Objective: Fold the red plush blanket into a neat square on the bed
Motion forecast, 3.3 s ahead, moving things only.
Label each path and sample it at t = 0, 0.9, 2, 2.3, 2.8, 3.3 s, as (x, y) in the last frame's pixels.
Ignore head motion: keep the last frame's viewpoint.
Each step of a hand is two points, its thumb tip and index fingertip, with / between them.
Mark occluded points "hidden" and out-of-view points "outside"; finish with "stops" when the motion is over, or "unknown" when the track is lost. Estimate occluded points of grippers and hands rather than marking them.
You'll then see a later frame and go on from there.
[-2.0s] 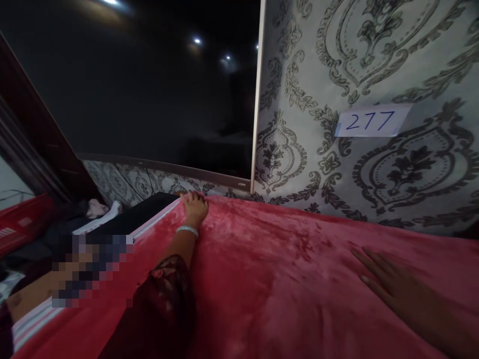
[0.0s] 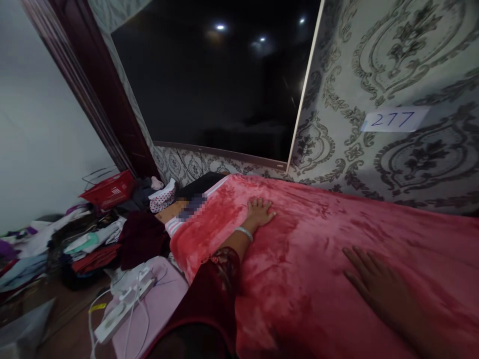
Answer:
red plush blanket: (337, 264) (342, 276) (349, 283) (343, 281) (336, 280) (364, 270)
left hand: (276, 213)/(270, 202) (216, 223)/(216, 218) (192, 211)/(187, 205) unknown
right hand: (346, 274)/(343, 253) (346, 268)/(342, 249) (345, 267)/(342, 248) (344, 264)/(341, 246) (351, 270)/(349, 249) outside

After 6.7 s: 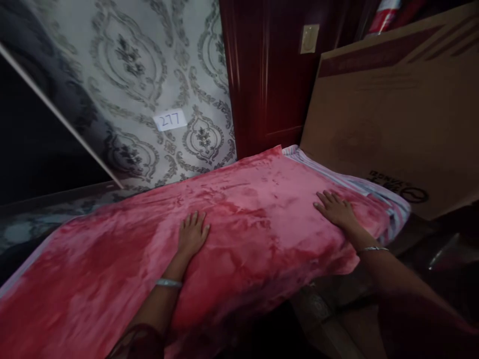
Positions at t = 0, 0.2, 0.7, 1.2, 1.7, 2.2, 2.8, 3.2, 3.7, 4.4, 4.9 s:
red plush blanket: (217, 239) (219, 244) (219, 252) (217, 254) (213, 255) (208, 257) (209, 253) (208, 258) (204, 255) stops
left hand: (207, 225)/(203, 214) (198, 236)/(195, 222) (134, 282)/(131, 264) (112, 292)/(118, 279) (99, 290)/(106, 290) (94, 282)/(101, 283) (98, 279)/(107, 279) (103, 278)/(111, 279) (102, 281)/(105, 285) (85, 283)/(90, 287) (94, 282)/(101, 282)
right hand: (316, 204)/(317, 194) (309, 205)/(311, 197) (251, 241)/(246, 226) (255, 241)/(249, 227) (253, 242)/(248, 227) (251, 241)/(248, 226) (252, 240)/(249, 226) (215, 243)/(211, 236) (178, 246)/(173, 247) (173, 253)/(173, 257) (176, 251)/(176, 255)

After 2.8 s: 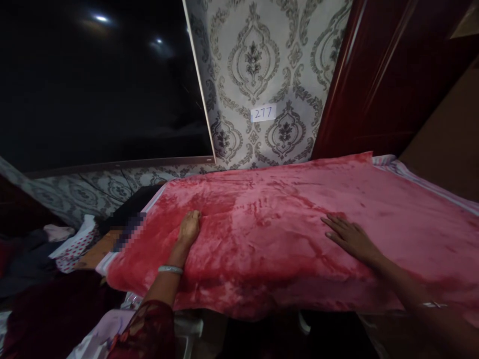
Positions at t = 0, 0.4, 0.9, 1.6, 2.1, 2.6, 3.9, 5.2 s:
left hand: (198, 217)/(202, 219) (201, 218)/(204, 221) (201, 219)/(202, 222) (196, 215)/(196, 219) (197, 217)/(200, 219) (198, 218)/(201, 221) (164, 226)/(169, 228) (214, 214)/(213, 214)
right hand: (326, 233)/(320, 220) (290, 221)/(284, 215) (255, 214)/(250, 214) (251, 218)/(249, 220) (253, 217)/(251, 220) (248, 224)/(254, 227) (249, 225)/(255, 229) (248, 221)/(254, 226)

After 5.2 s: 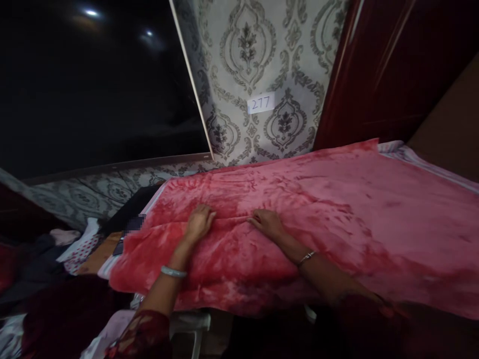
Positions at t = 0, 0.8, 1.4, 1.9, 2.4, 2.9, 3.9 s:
red plush blanket: (281, 227) (281, 224) (277, 219) (279, 219) (283, 221) (288, 230) (297, 234)
left hand: (213, 213)/(213, 213) (242, 212)/(243, 216) (240, 212)/(240, 216) (241, 212)/(240, 215) (243, 211)/(241, 215) (246, 216)/(241, 221) (193, 238)/(198, 235)
right hand: (249, 218)/(255, 223) (310, 210)/(310, 205) (305, 214)/(304, 208) (308, 211)/(306, 213) (317, 204)/(313, 209) (320, 219)/(329, 220) (342, 234)/(346, 232)

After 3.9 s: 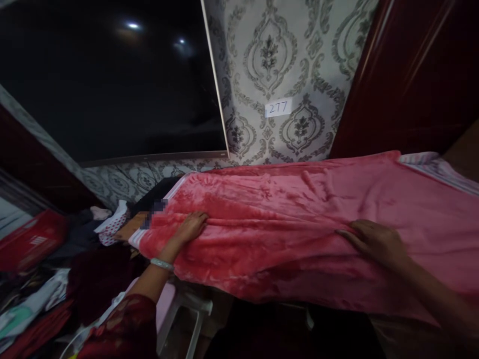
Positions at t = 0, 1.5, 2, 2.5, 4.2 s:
red plush blanket: (299, 229) (292, 219) (302, 179) (295, 191) (290, 206)
left hand: (205, 222)/(209, 221) (137, 162)/(140, 161) (125, 94)/(129, 93) (164, 120)/(168, 123) (196, 194)/(192, 197)

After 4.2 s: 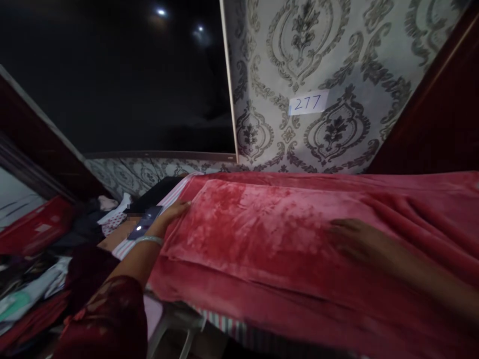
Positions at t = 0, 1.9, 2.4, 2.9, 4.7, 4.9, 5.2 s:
red plush blanket: (314, 239) (323, 252) (315, 253) (329, 256) (299, 247) (294, 243) (288, 238)
right hand: (339, 242)/(327, 236) (359, 311)/(345, 297) (362, 317)/(352, 299) (402, 311)/(370, 292) (317, 214)/(314, 212) unknown

